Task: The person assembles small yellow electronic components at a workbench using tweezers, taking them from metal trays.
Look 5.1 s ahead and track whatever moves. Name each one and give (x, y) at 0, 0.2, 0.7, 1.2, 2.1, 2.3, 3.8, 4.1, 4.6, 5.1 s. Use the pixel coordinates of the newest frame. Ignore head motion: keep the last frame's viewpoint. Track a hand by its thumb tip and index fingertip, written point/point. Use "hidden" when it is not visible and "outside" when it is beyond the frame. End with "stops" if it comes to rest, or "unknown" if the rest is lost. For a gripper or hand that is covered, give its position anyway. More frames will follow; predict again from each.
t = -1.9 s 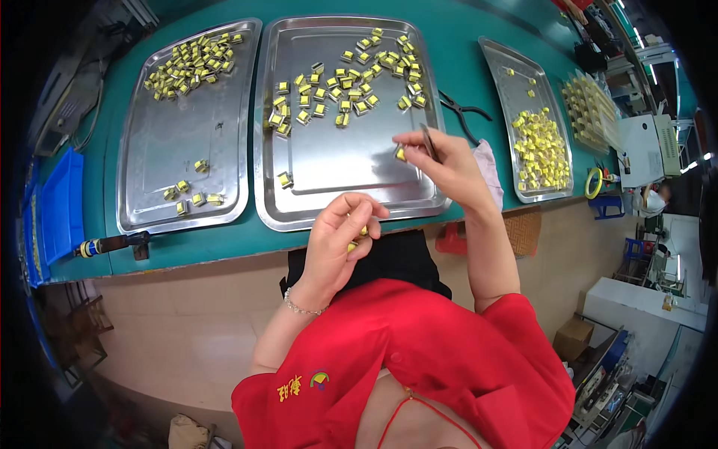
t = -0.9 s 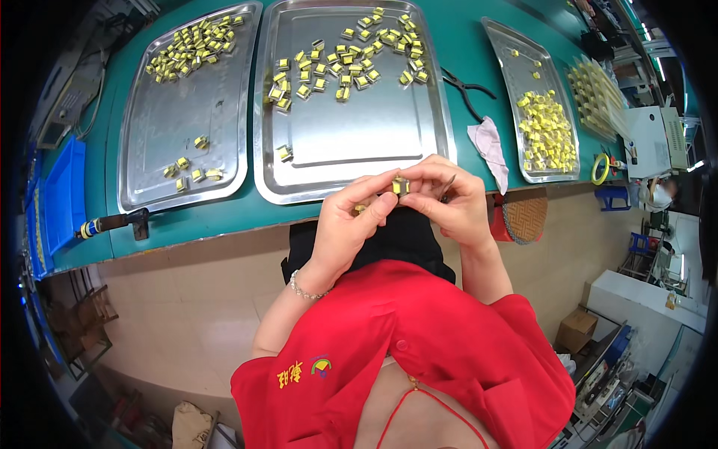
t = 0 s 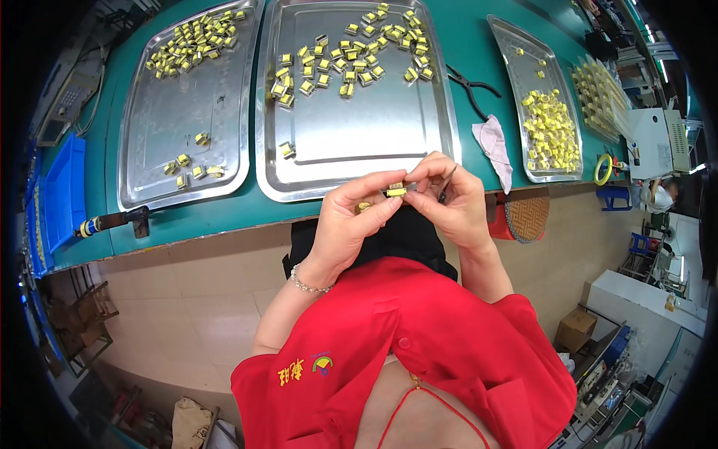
metal tweezers: (445, 184) (444, 180) (445, 99) (440, 114) (453, 182) (450, 193) (459, 117) (449, 168) (420, 151) (416, 201)
bunch of small yellow components: (363, 207) (361, 203) (353, 211) (346, 185) (359, 209) (362, 208) (361, 220) (366, 227) (359, 222) (351, 216)
small yellow component: (396, 191) (395, 186) (367, 173) (347, 177) (360, 199) (364, 200) (360, 191) (367, 198) (360, 201) (354, 209)
small yellow component: (411, 75) (411, 75) (411, 75) (407, 123) (403, 189) (402, 190) (379, 184) (386, 194) stops
small yellow component: (426, 73) (426, 73) (426, 73) (426, 73) (426, 73) (426, 73) (429, 118) (417, 164) (407, 157) (405, 161)
left hand: (396, 202)/(400, 174) (394, 198)/(398, 171) (357, 175)/(376, 157) (372, 175)/(379, 152) (396, 203)/(389, 176) (394, 202)/(392, 178) (376, 197)/(387, 164) (381, 205)/(394, 174) (383, 202)/(390, 170) (385, 202)/(382, 178)
right hand: (407, 197)/(410, 180) (407, 194)/(408, 175) (427, 112)/(433, 87) (415, 127)/(406, 104) (413, 200)/(412, 174) (408, 205)/(408, 174) (426, 132)/(434, 110) (416, 177)/(422, 152) (411, 163)/(415, 141) (396, 210)/(438, 205)

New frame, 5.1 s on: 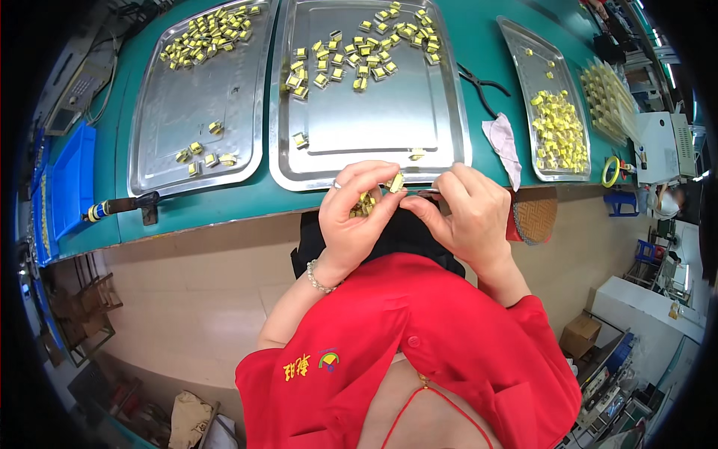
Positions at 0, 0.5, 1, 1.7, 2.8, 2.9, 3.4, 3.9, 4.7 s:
metal tweezers: (426, 193) (421, 199) (426, 193) (433, 192) (430, 207) (430, 205) (461, 142) (437, 152) (461, 184)
bunch of small yellow components: (362, 207) (369, 212) (363, 210) (363, 209) (367, 218) (367, 216) (285, 159) (248, 156) (205, 153)
small yellow component: (366, 200) (365, 200) (365, 200) (372, 201) (378, 210) (378, 209) (293, 153) hidden hidden
small yellow component: (396, 182) (398, 191) (398, 187) (400, 193) (406, 207) (405, 204) (304, 153) hidden hidden
small yellow component: (416, 154) (416, 154) (416, 154) (416, 154) (416, 154) (416, 154) (416, 154) (418, 167) (420, 190)
left hand: (396, 194)/(394, 169) (391, 196)/(395, 176) (396, 198)/(396, 175) (391, 201)/(405, 171) (397, 211)/(416, 183) (397, 209)/(416, 182) (306, 158)/(311, 133) (249, 135)/(242, 125) (409, 205)/(413, 178)
right hand: (407, 202)/(448, 198) (400, 206)/(448, 206) (410, 203)/(454, 201) (411, 205)/(460, 193) (417, 218)/(456, 203) (418, 218)/(456, 202) (449, 156)/(459, 143) (433, 162)/(433, 146) (427, 205)/(427, 176)

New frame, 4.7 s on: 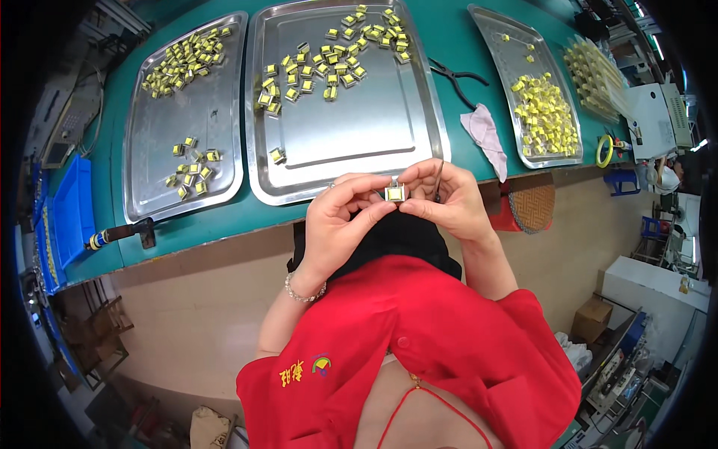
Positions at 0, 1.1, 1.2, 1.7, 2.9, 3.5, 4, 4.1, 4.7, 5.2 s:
metal tweezers: (438, 182) (431, 190) (430, 190) (439, 137) (438, 177) (429, 190) (435, 179) (435, 179) (411, 175) (428, 154)
small yellow component: (394, 193) (381, 190) (380, 190) (372, 184) (356, 204) (355, 200) stops
small yellow component: (403, 57) (403, 57) (403, 57) (403, 57) (387, 191) (384, 186) stops
left hand: (386, 209)/(387, 182) (376, 198)/(377, 173) (377, 199)/(374, 172) (371, 195)/(362, 162) (376, 194)/(383, 176) (377, 189)/(388, 171) (369, 187)/(387, 170) (373, 189)/(389, 170) (376, 193)/(385, 171) (382, 199)/(380, 168)
right hand: (405, 207)/(402, 178) (393, 202)/(393, 182) (393, 203)/(394, 183) (415, 143)/(418, 128) (401, 202)/(398, 173) (393, 202)/(391, 174) (397, 199)/(396, 173) (397, 198)/(396, 174) (419, 176)/(415, 164) (432, 159)/(428, 146)

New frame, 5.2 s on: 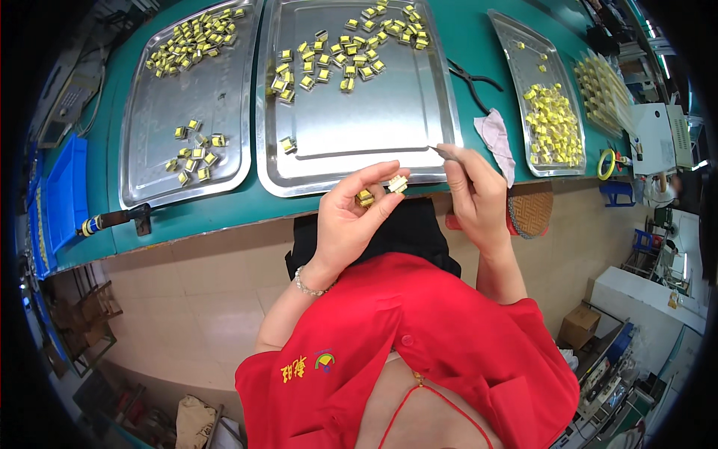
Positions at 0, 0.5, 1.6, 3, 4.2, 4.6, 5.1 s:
metal tweezers: (445, 155) (454, 123) hidden (434, 165) (411, 182) (412, 181) (436, 156)
small yellow component: (365, 198) (359, 195) (340, 180) hidden hidden (354, 195) hidden
small yellow component: (397, 184) (391, 181) (368, 164) (387, 179) (387, 177) (387, 183) (351, 151)
small yellow component: hidden hidden (404, 63) (404, 84) stops
small yellow component: hidden hidden (409, 58) (409, 76) stops
small yellow component: hidden hidden (418, 67) (426, 81) stops
left hand: (397, 197)/(397, 165) (389, 198)/(387, 165) (378, 179)/(374, 150) (391, 193)/(391, 164) (389, 193)/(388, 164) (390, 197)/(389, 168) (360, 162)/(348, 127)
right hand: (449, 160)/(445, 147) (439, 127)/(443, 113) (435, 65)/(410, 47) (423, 185)/(417, 166) (424, 183)/(427, 175) (426, 182)/(427, 173) (444, 161)/(442, 158)

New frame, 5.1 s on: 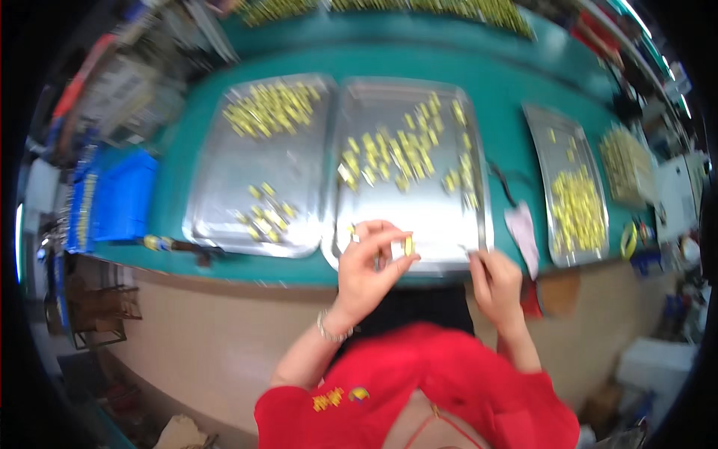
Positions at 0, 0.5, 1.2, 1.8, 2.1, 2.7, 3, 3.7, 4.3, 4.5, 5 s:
metal tweezers: (471, 253) (491, 244) (506, 229) (465, 207) (473, 237) (467, 253) (469, 259) (472, 259) (471, 269) (475, 269) (490, 244)
small yellow component: hidden hidden hidden hidden (411, 273) (395, 269) (397, 274) (399, 276) stops
small yellow component: (407, 245) outside hidden hidden hidden hidden hidden hidden hidden hidden hidden
small yellow component: (471, 202) (471, 202) (471, 202) (455, 237) (446, 256) (433, 256) (437, 262) (439, 261) (438, 262) (438, 264) (432, 261)
left hand: (412, 253)/(407, 226) outside (218, 6)/outside (395, 294)/(404, 279) (437, 272)/(444, 246) (427, 263)/(423, 246) (429, 271)/(425, 252) (431, 272)/(428, 253) (424, 263)/(436, 251) (426, 263)/(439, 252) (431, 269)/(436, 250)
right hand: (477, 256)/(476, 254) (493, 249)/(493, 248) (490, 237)/(500, 227) (463, 216)/(467, 208) (451, 242)/(446, 237) (438, 266)/(434, 242) (440, 269)/(436, 245) (442, 268)/(439, 245) (439, 275)/(442, 246) (442, 274)/(445, 252) (463, 252)/(464, 232)

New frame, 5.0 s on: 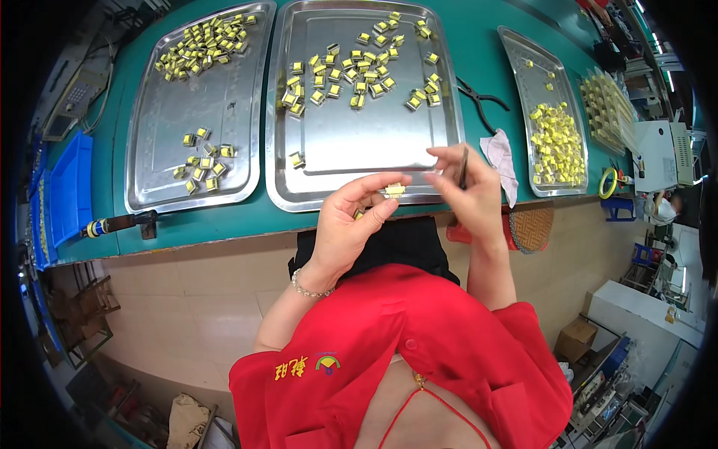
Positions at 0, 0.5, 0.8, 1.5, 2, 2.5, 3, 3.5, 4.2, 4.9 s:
metal tweezers: (463, 168) (414, 111) (425, 126) (449, 186) (455, 193) (451, 190) (412, 95) (443, 198) (450, 198) (443, 203)
small yellow component: (359, 214) hidden hidden hidden hidden (373, 226) (349, 227) hidden hidden hidden
small yellow component: (394, 191) (372, 184) (378, 183) (372, 203) (370, 203) (364, 208) (358, 213) (381, 205) (367, 211) (369, 232)
small yellow component: (413, 103) (417, 120) (419, 130) (408, 191) (407, 192) (403, 194) (362, 201) (384, 202) (376, 207) hidden
small yellow component: (420, 95) (420, 95) (420, 95) (420, 95) (420, 95) (420, 95) (411, 100) (414, 193) (403, 202) (394, 200)
left hand: (393, 203)/(398, 177) (372, 194)/(378, 168) (376, 195)/(381, 166) (396, 197)/(401, 183) (394, 196)/(400, 179) (389, 193)/(408, 178) (358, 182)/(380, 184) (404, 204)/(408, 184) (393, 206)/(393, 191) (383, 197)/(404, 184)
right hand: (430, 179)/(431, 155) (417, 122)/(413, 101) (423, 137)/(424, 119) (414, 207)/(415, 174) (414, 208)/(415, 177) (413, 203)/(414, 176) (415, 108)/(420, 91) (419, 206)/(416, 180) (410, 213)/(412, 190) (403, 209)/(408, 183)

